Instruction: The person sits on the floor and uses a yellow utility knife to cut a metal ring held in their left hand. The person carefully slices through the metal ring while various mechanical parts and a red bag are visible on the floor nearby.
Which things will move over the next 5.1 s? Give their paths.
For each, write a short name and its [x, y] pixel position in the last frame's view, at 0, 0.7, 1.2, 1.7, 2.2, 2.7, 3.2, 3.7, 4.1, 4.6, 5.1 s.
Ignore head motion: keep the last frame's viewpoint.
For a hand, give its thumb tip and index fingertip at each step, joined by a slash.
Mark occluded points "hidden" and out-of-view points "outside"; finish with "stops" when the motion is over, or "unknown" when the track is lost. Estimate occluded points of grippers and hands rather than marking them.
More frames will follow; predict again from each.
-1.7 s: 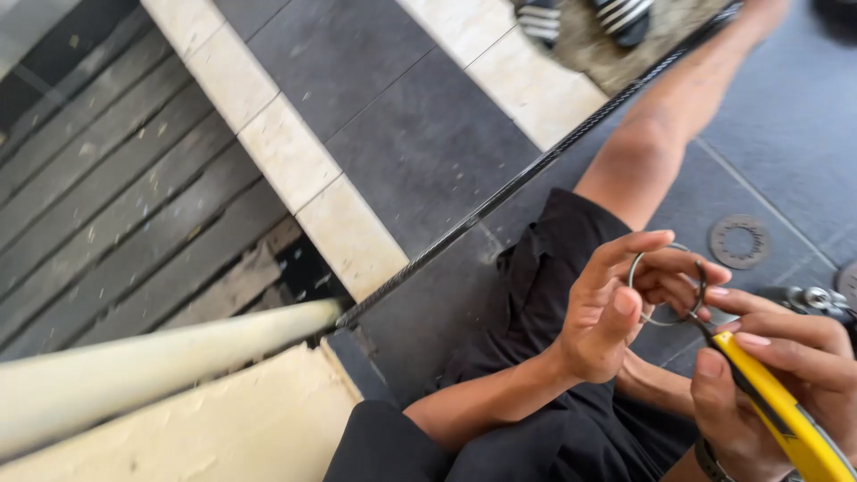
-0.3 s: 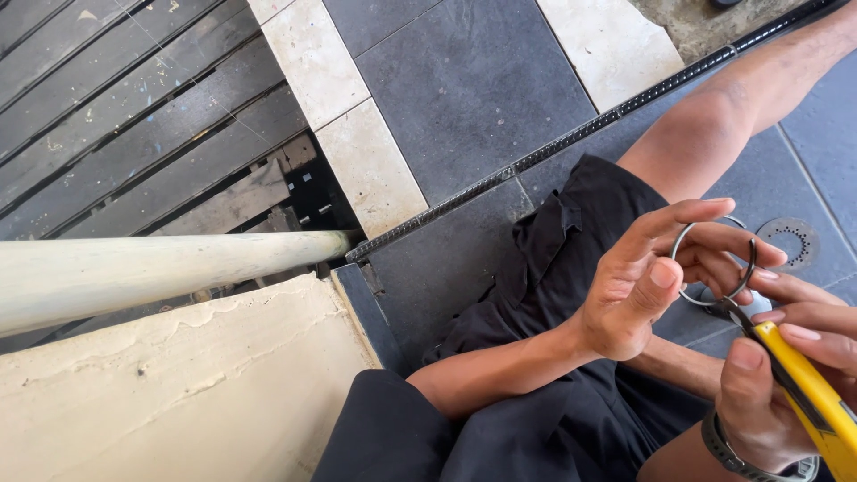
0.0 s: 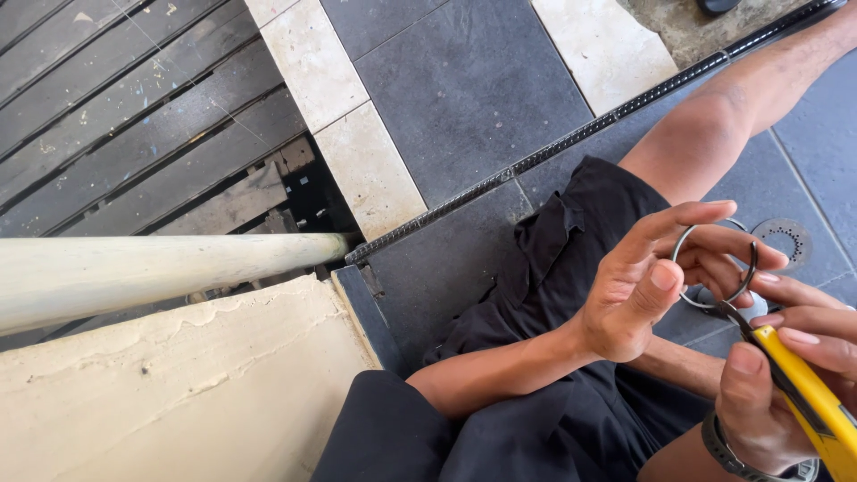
thin metal ring: [714, 265] outside outside outside outside outside outside outside outside outside outside
yellow utility knife: [809, 394] outside [816, 453] outside outside outside outside outside outside outside outside
left hand: [669, 273]/[724, 208] outside outside outside outside outside outside outside outside outside outside
right hand: [755, 344]/[792, 341] outside outside outside outside outside outside outside outside outside outside

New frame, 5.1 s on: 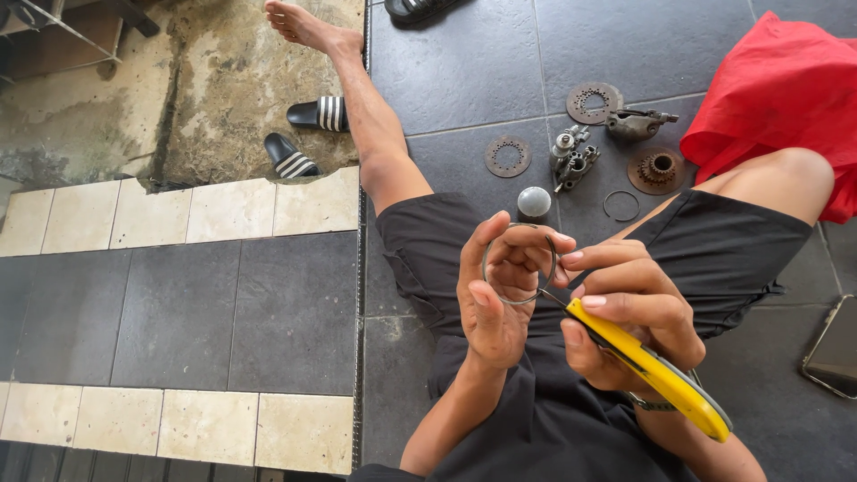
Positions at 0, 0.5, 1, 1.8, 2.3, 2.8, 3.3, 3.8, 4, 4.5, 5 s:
left hand: [475, 288]/[500, 220] [469, 292]/[498, 218] [470, 293]/[504, 220] [469, 294]/[505, 222] [468, 296]/[509, 224] stops

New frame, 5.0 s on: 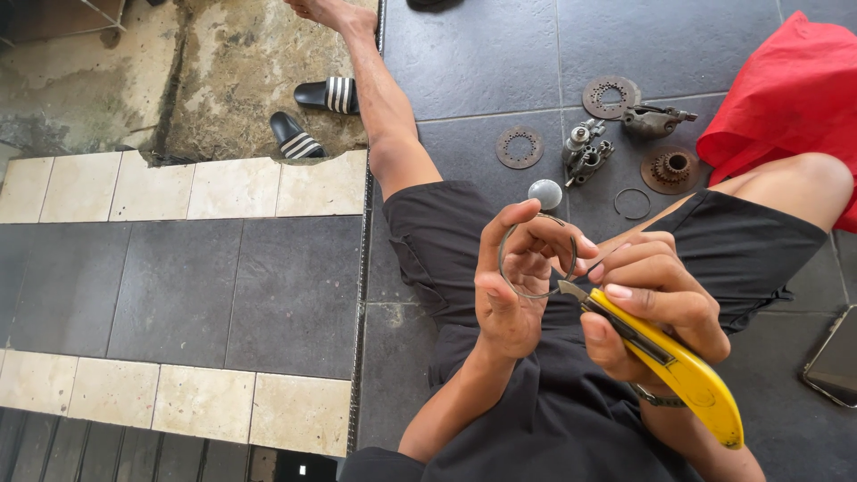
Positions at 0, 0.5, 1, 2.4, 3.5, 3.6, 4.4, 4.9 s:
thin metal ring: [538, 254] [539, 254] [534, 255] [539, 257] [542, 257] [541, 258] [529, 258] [464, 258]
yellow utility knife: [668, 361] [655, 366] [665, 361] [667, 362] [655, 368] [655, 366] [642, 379] [646, 388]
left hand: [481, 283]/[534, 207] [482, 284]/[534, 210] [479, 285]/[532, 209] [485, 287]/[538, 210] [495, 294]/[538, 212] [494, 294]/[537, 212] [491, 299]/[524, 211] [426, 287]/[438, 206]
right hand: [589, 318]/[618, 301] [578, 322]/[605, 306] [586, 317]/[615, 301] [587, 317]/[618, 302] [580, 322]/[611, 311] [580, 318]/[612, 310] [579, 334]/[610, 326] [600, 338]/[642, 353]

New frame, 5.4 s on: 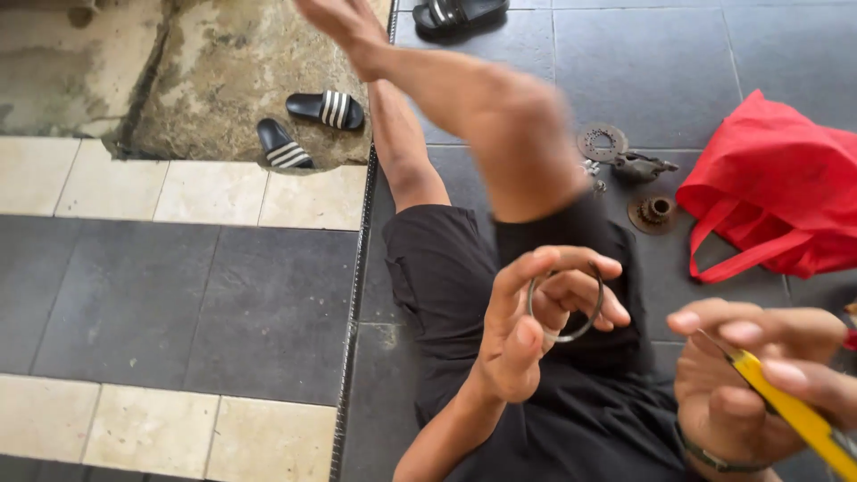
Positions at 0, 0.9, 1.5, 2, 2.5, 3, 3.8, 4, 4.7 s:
thin metal ring: [565, 303] [576, 316] [577, 316] [595, 340] [634, 368] [626, 352] stops
yellow utility knife: [797, 412] [722, 429] [713, 437] [723, 433] [742, 424] [731, 412] [719, 412] stops
left hand: [526, 322]/[550, 256] [550, 346]/[557, 276] [549, 350]/[558, 278] [576, 397]/[561, 292] [639, 438]/[567, 302] [631, 424]/[566, 288] [633, 422]/[558, 281] stops
right hand: [745, 400]/[776, 372] [640, 375]/[676, 365] [630, 380]/[666, 372] [642, 383]/[678, 370] [651, 397]/[678, 369] [642, 378]/[663, 352] [628, 387]/[653, 351] [630, 383]/[655, 349] [631, 375]/[657, 351]

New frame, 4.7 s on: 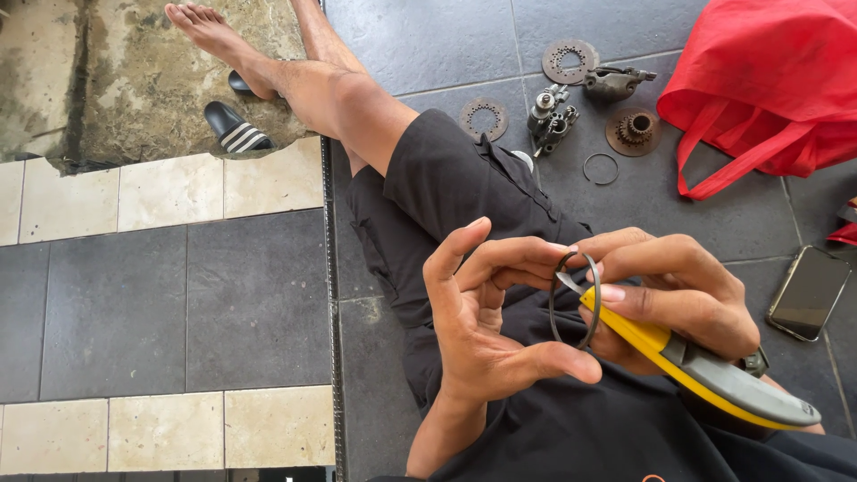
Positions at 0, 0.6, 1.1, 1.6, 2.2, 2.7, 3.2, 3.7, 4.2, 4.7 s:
thin metal ring: [576, 301] [579, 296] [578, 294] [583, 293] [585, 294] [567, 285] [551, 280] [543, 275] [543, 276] [536, 277]
yellow utility knife: [690, 361] [697, 363] [693, 361] [695, 360] [697, 360] [735, 348] [743, 325] [730, 315] [730, 316] [738, 311]
left hand: [589, 383]/[485, 230] [594, 378]/[489, 228] [592, 375]/[489, 232] [596, 374]/[493, 230] [600, 373]/[495, 231] [562, 355]/[497, 222] [525, 332]/[508, 220] [521, 321]/[501, 219] [517, 323]/[500, 221] [496, 303]/[508, 223]
right hand: [590, 328]/[614, 298] [587, 314]/[618, 294] [585, 308]/[616, 290] [589, 309]/[615, 289] [595, 306]/[609, 282] [637, 283]/[680, 275] [619, 284]/[647, 266] [591, 272]/[621, 253] [595, 280]/[616, 262] [602, 282]/[635, 257]

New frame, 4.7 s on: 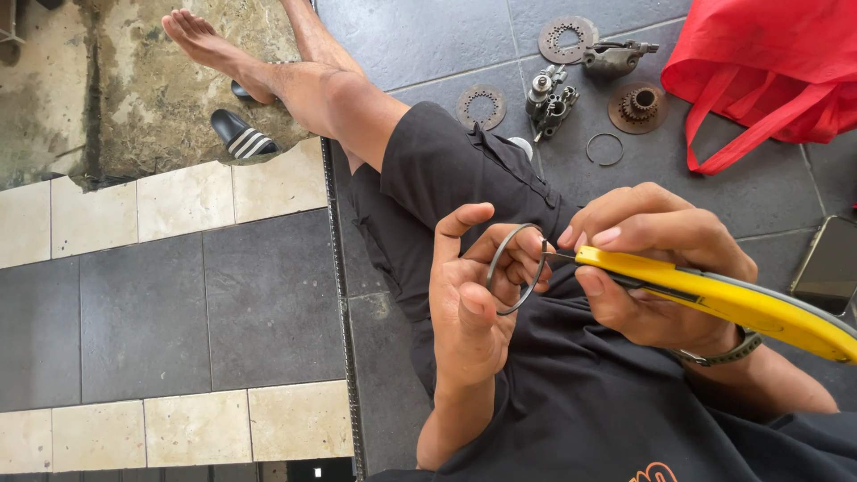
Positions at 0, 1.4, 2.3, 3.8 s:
thin metal ring: [516, 269] [507, 258] [508, 250] [511, 248]
yellow utility knife: [716, 296] [712, 310] [697, 324] [693, 330]
left hand: [471, 298]/[490, 215] [446, 260]/[492, 212] [443, 239]/[497, 210] [451, 235]/[500, 184]
right hand: [581, 271]/[611, 245] [575, 289]/[592, 264] [578, 296]/[606, 273] [578, 300]/[605, 277]

